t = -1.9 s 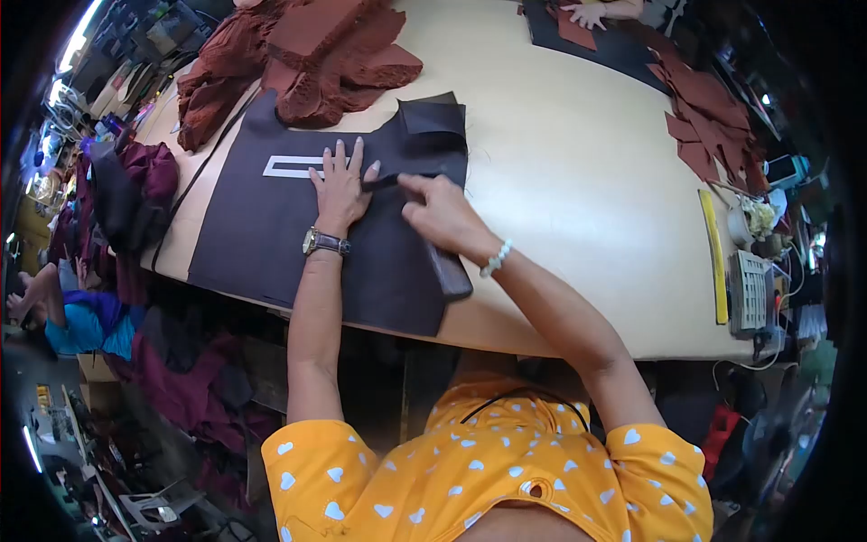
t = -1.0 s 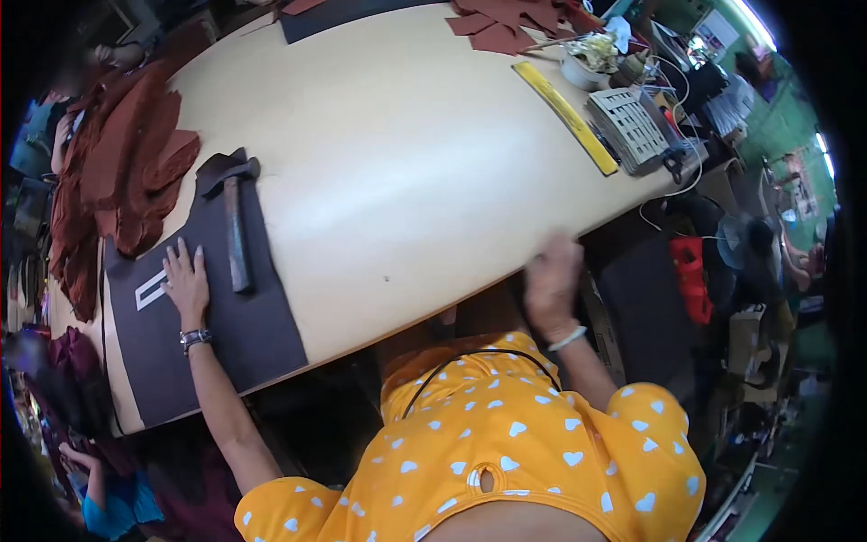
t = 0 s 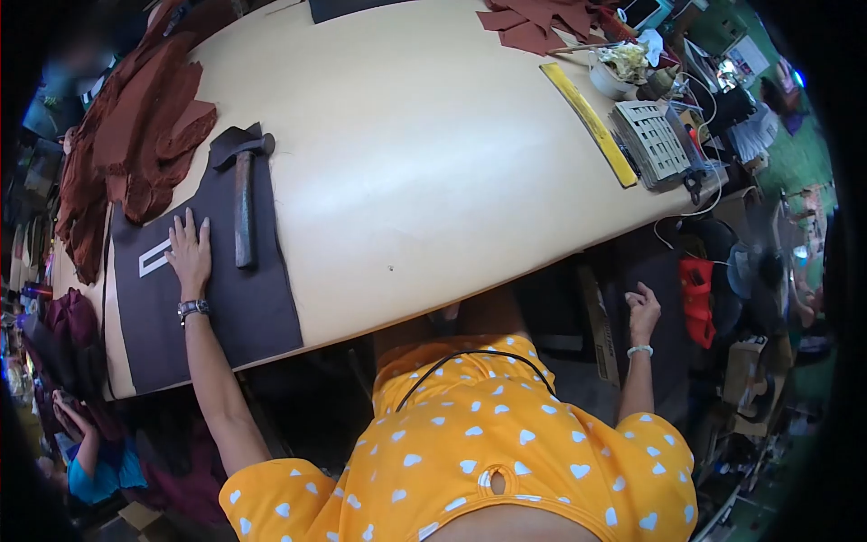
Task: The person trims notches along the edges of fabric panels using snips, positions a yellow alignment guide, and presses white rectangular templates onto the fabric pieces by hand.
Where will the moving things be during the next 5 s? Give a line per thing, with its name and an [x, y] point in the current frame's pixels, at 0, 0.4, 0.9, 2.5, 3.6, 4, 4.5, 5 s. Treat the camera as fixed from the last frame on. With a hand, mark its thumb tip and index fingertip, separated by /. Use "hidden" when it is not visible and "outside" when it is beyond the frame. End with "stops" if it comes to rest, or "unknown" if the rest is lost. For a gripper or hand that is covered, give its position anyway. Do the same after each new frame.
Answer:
dark fabric panel: [656, 305] [651, 309] [648, 307] [647, 260] [387, 74] [459, 119] [511, 289] [566, 301]
right hand: [629, 295]/[637, 284] [628, 297]/[633, 293] [630, 297]/[634, 291] [646, 236]/[643, 215] [567, 6]/outside [625, 143]/[608, 133] [531, 165]/[522, 124] [558, 237]/[584, 186]

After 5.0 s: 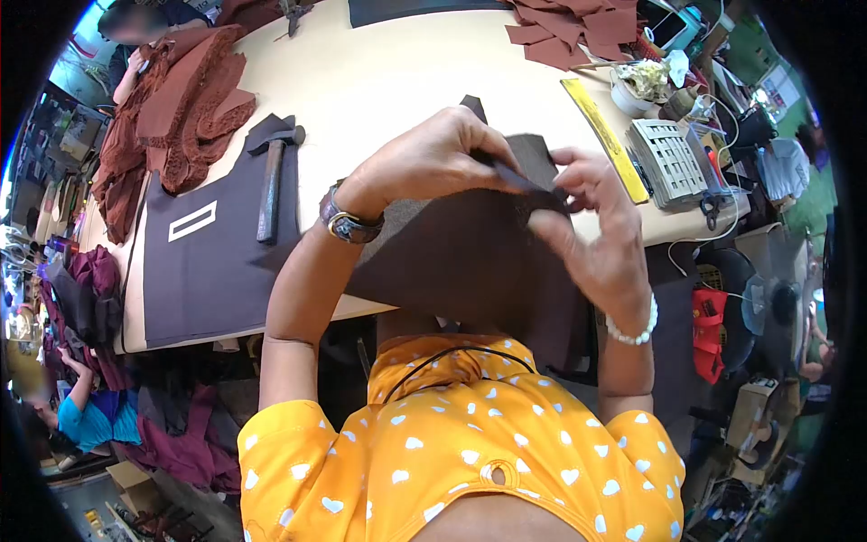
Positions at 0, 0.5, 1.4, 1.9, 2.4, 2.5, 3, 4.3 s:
dark fabric panel: [467, 251] [471, 232] [459, 259] [470, 234] [483, 236] [477, 225] [410, 58] [404, 176]
left hand: [512, 193]/[523, 185] [412, 157]/[421, 136] [399, 198]/[405, 200] [371, 178]/[376, 182] [352, 169]/[357, 172] [349, 158]/[353, 161] outside [340, 264]/[340, 247]
right hand: [529, 229]/[556, 183] [610, 285]/[642, 246] [600, 241]/[632, 201] [616, 208]/[618, 194] [628, 171]/[622, 169] [627, 158]/[621, 158] outside [508, 253]/[508, 244]

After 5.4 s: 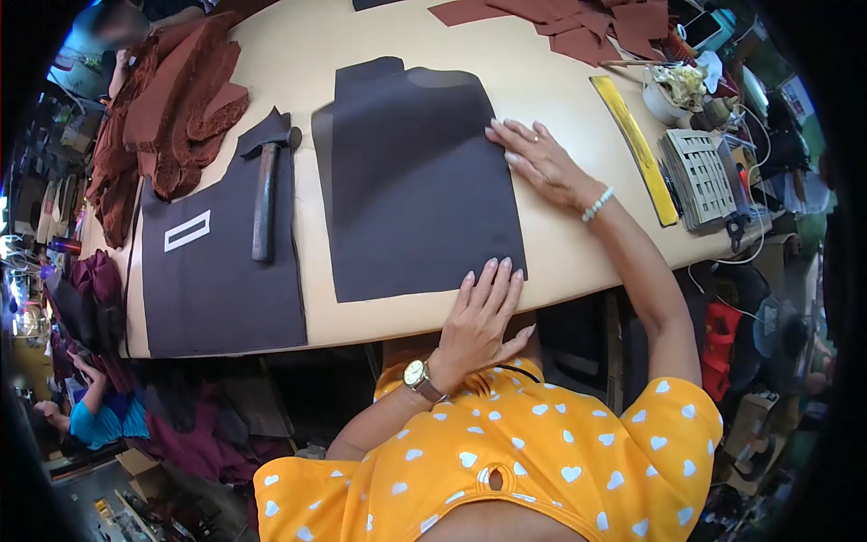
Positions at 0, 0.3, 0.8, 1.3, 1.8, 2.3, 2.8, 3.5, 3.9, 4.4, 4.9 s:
dark fabric panel: [417, 190] [420, 188] [426, 225] [436, 236] [438, 229] [434, 260] [437, 279] [439, 273] stops
thread snips: hidden hidden hidden hidden [659, 160] [543, 202] [531, 211] [530, 209] [529, 209] [537, 204] [544, 199]
left hand: [529, 326]/[517, 273] [529, 324]/[519, 272] [539, 347]/[535, 290] [489, 159]/[490, 152] [486, 139]/[470, 121] [507, 182]/[503, 182] [508, 200]/[508, 202] stops
right hand: [511, 158]/[494, 131] [491, 108]/[485, 78] [500, 164]/[497, 123] [651, 160]/[653, 157] [655, 154]/[652, 141] [545, 191]/[531, 176] [535, 203]/[534, 175] stops

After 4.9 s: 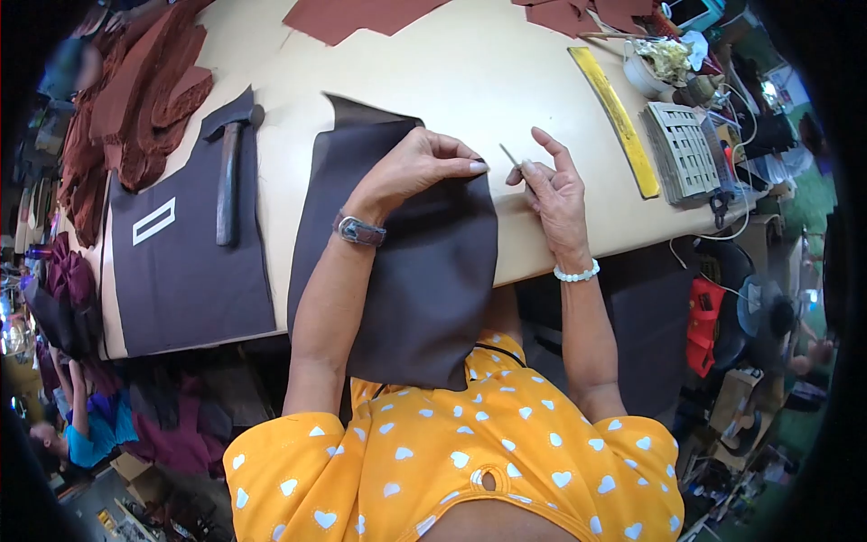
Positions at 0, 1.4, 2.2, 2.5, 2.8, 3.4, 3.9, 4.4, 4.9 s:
dark fabric panel: [413, 251] [408, 205] [468, 221] [461, 230] [464, 213] [459, 220] stops
thread snips: [519, 168] [644, 137] stops
yellow alignment guide: [618, 119] [618, 119] [618, 119] [618, 119] [618, 119] [618, 119] [608, 105] [636, 14] [465, 178]
left hand: [479, 169]/[478, 170] [372, 249]/[364, 246] [385, 251]/[352, 208] [354, 281]/[322, 243] [393, 253]/[356, 213] [395, 256]/[360, 213] unknown
right hand: [530, 162]/[537, 135] [407, 229]/[417, 194] [590, 178]/[611, 149] [611, 176]/[634, 145] [547, 214]/[577, 172] [662, 164]/[663, 157] [605, 92]/[618, 82] outside [582, 163]/[589, 144]

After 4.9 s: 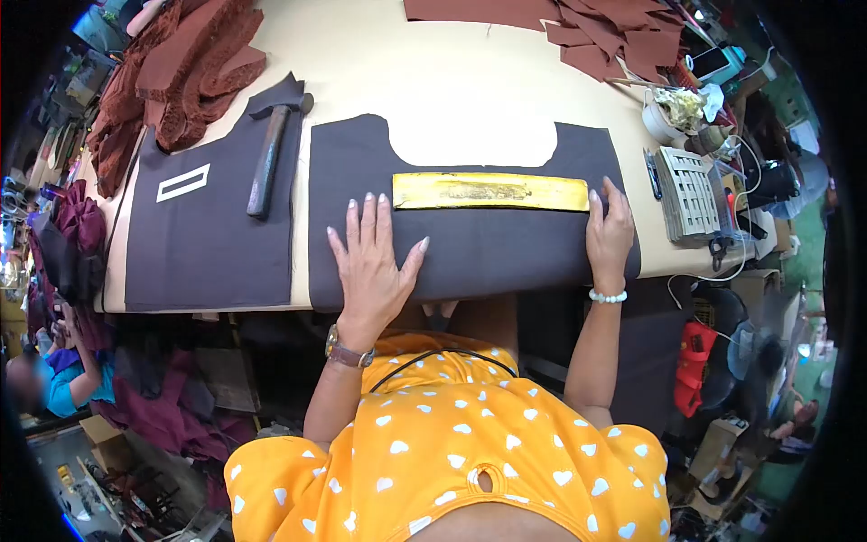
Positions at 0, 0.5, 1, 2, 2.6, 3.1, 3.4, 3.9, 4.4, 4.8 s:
left hand: [418, 246]/[380, 200] [412, 239]/[379, 198] [412, 240]/[380, 197] [414, 239]/[388, 203] [414, 238]/[390, 204] [414, 228]/[396, 201] stops
right hand: [594, 192]/[602, 176] [593, 207]/[598, 185] [590, 206]/[597, 182] [588, 206]/[594, 183] [577, 208]/[577, 191] [598, 199]/[598, 192] [683, 184]/[684, 179] [675, 164]/[678, 159] [674, 158]/[677, 155] [684, 153]/[685, 153]

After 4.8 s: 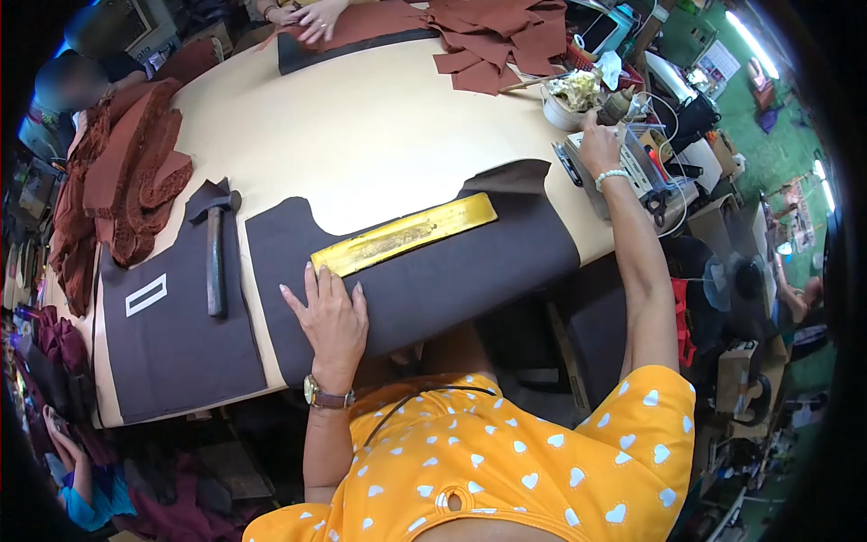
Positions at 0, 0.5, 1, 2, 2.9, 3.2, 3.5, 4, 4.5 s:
yellow alignment guide: [405, 233] [405, 233] [405, 233] [405, 233] [405, 233] [405, 233] [405, 233] [405, 233] [509, 154]
white rectangular template: hidden [632, 119] [424, 277] [415, 266] stops
left hand: [354, 289]/[334, 275] [349, 285]/[335, 275] [334, 267]/[336, 248] [356, 286]/[337, 243] [358, 303]/[372, 279] [363, 317]/[367, 284] [362, 317]/[367, 285] [350, 329]/[344, 298] [305, 301]/[278, 282]
right hand: [591, 133]/[592, 132] [643, 158]/[653, 148] [468, 243]/[469, 221] [469, 244]/[482, 223] [436, 257]/[445, 247] [356, 329]/[374, 266] [402, 299]/[423, 245] [467, 251]/[497, 217] [528, 195]/[540, 189]

